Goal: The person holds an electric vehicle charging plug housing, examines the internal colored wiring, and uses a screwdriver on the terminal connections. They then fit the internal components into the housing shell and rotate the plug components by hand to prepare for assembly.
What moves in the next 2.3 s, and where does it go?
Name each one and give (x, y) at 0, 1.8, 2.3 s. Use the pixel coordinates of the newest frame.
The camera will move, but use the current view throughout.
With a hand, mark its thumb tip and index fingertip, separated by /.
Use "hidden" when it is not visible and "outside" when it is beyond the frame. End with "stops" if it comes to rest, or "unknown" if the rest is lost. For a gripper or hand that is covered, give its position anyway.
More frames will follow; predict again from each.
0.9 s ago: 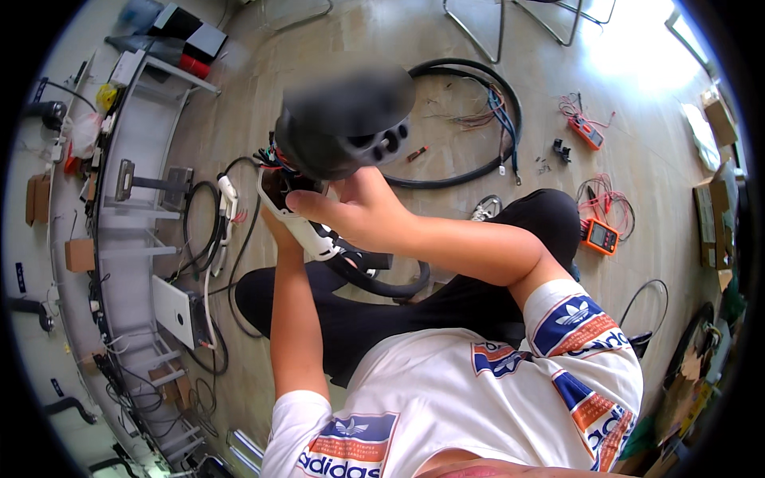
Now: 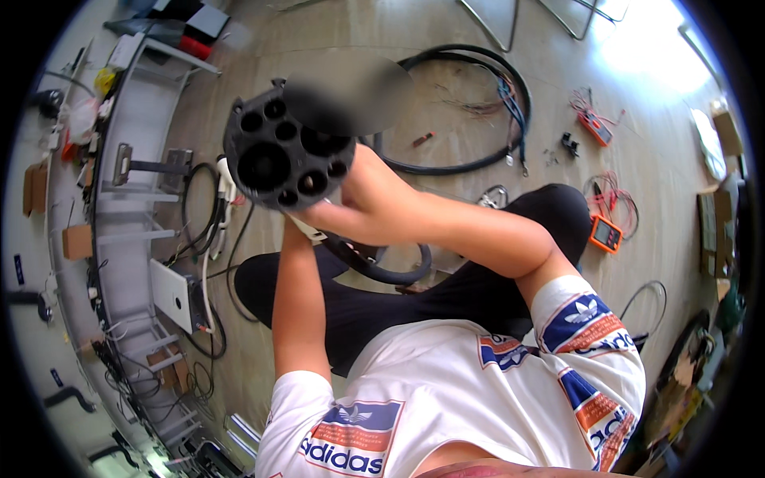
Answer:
white charging plug housing: (306, 227) (323, 212) (367, 217)
black charging connector head with colored wires: (289, 146) (361, 74) (380, 59)
left hand: (308, 152)/(294, 140) (303, 223)/(283, 219) (354, 266)/(321, 247)
right hand: (296, 207)/(282, 179) (354, 135)/(301, 100) (419, 38)/(320, 81)

